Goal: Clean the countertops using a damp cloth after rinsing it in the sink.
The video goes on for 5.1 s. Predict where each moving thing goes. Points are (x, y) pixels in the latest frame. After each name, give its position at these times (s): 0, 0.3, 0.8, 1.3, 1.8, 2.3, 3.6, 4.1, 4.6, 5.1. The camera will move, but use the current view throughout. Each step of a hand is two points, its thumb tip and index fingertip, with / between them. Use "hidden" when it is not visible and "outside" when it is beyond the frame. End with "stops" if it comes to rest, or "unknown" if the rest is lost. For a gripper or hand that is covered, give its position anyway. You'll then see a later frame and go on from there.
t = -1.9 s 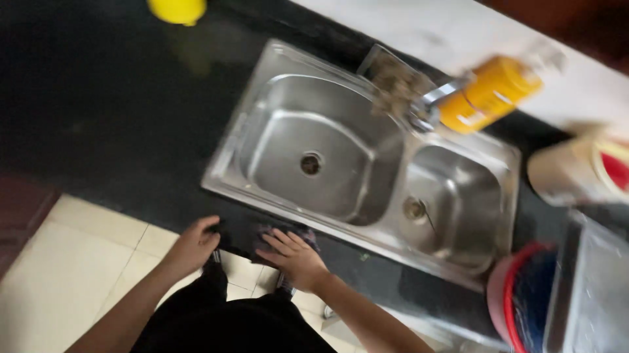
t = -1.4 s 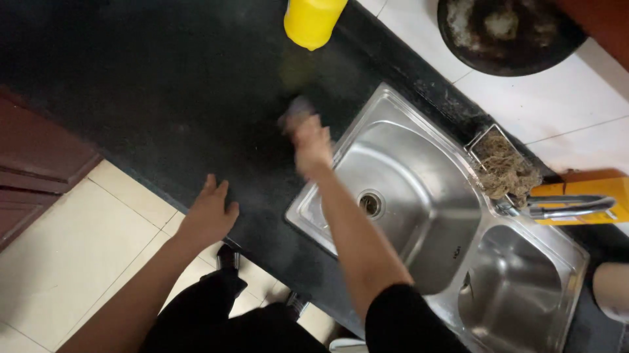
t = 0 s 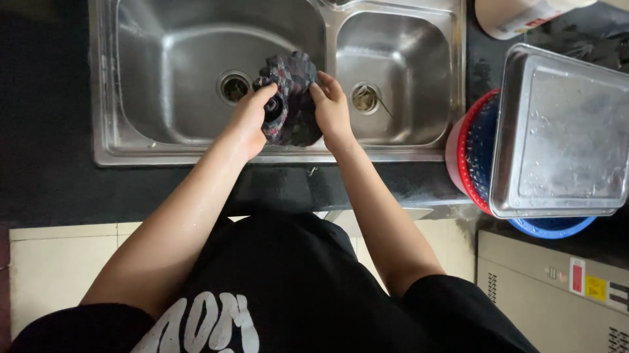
dark patterned cloth: (289, 96) (284, 98) (270, 86) (261, 59) (289, 121) (330, 84) (315, 133) (293, 121) (287, 121) (283, 113)
chrome faucet handle: (272, 24) (272, 24) (272, 24) (272, 24) (272, 24) (377, 70) (350, 90) stops
left hand: (274, 84)/(282, 82) (273, 85)/(280, 84) (246, 64)/(255, 58) (240, 46)/(255, 42) (283, 105)/(287, 106) (319, 68)/(323, 77) (301, 102)/(314, 107) (276, 85)/(285, 101) (295, 109)/(310, 114) (306, 120)/(316, 120)
right hand: (313, 86)/(316, 73) (307, 87)/(307, 78) (326, 101)/(328, 93) (322, 95)/(321, 88) (375, 99)/(373, 93) (408, 78)/(406, 78) (294, 76)/(304, 86) (286, 89)/(284, 82) (282, 116)/(294, 111) (305, 98)/(313, 103)

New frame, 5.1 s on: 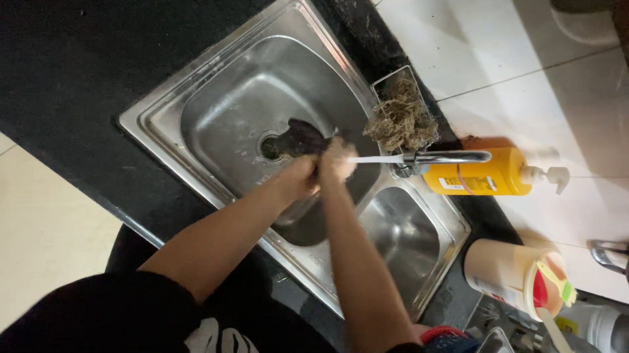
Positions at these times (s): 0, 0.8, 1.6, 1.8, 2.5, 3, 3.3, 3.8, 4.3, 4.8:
dark patterned cloth: (307, 141) (302, 146) (320, 159) (323, 152) (335, 172) (293, 150) (280, 155) (247, 146) (210, 120) (297, 17)
chrome faucet handle: (405, 171) (405, 171) (409, 161) (411, 163) (451, 101) stops
left hand: (325, 158)/(335, 163) (323, 162)/(327, 167) (349, 157)/(343, 160) (343, 155)/(334, 157) (323, 142)/(338, 152) (286, 133)/(297, 141) (266, 129)/(271, 140) (226, 101)/(229, 108) (147, 88)/(156, 98) outside
right hand: (337, 139)/(341, 146) (281, 168)/(301, 167) (416, 162)/(414, 156) (414, 161)/(413, 156) (368, 155)/(344, 148) (318, 125)/(301, 138) (320, 128)/(288, 134) (279, 174)/(272, 163) (249, 122)/(228, 116) (323, 5)/outside

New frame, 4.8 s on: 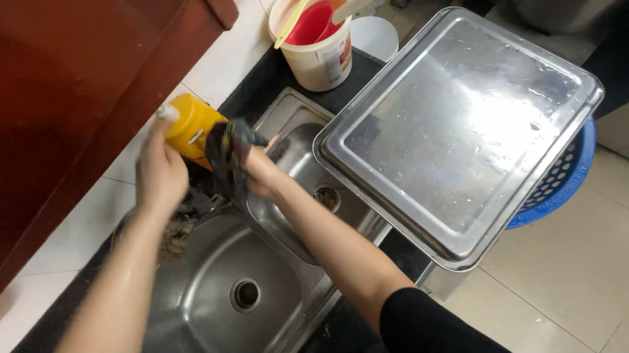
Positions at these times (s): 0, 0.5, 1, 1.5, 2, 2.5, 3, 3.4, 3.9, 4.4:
dark patterned cloth: (230, 157) (206, 121) (200, 131) (191, 119) (196, 121) (228, 211) (271, 227) (290, 218) (321, 224) (329, 211)
left hand: (170, 148)/(170, 127) (160, 102)/(159, 79) (177, 115)/(175, 101) (178, 122)/(177, 99) (182, 126)/(182, 109) (219, 231)/(260, 202) (226, 227)/(231, 205) (257, 215)/(265, 200) (308, 199)/(324, 186) (339, 196)/(353, 190)
right hand: (231, 136)/(215, 148) (214, 86)/(193, 91) (208, 83)/(200, 90) (200, 93)/(178, 94) (204, 98)/(182, 98) (241, 179)/(219, 188) (314, 190)/(294, 203) (342, 194)/(334, 201) (310, 203)/(307, 182) (341, 177)/(344, 163)

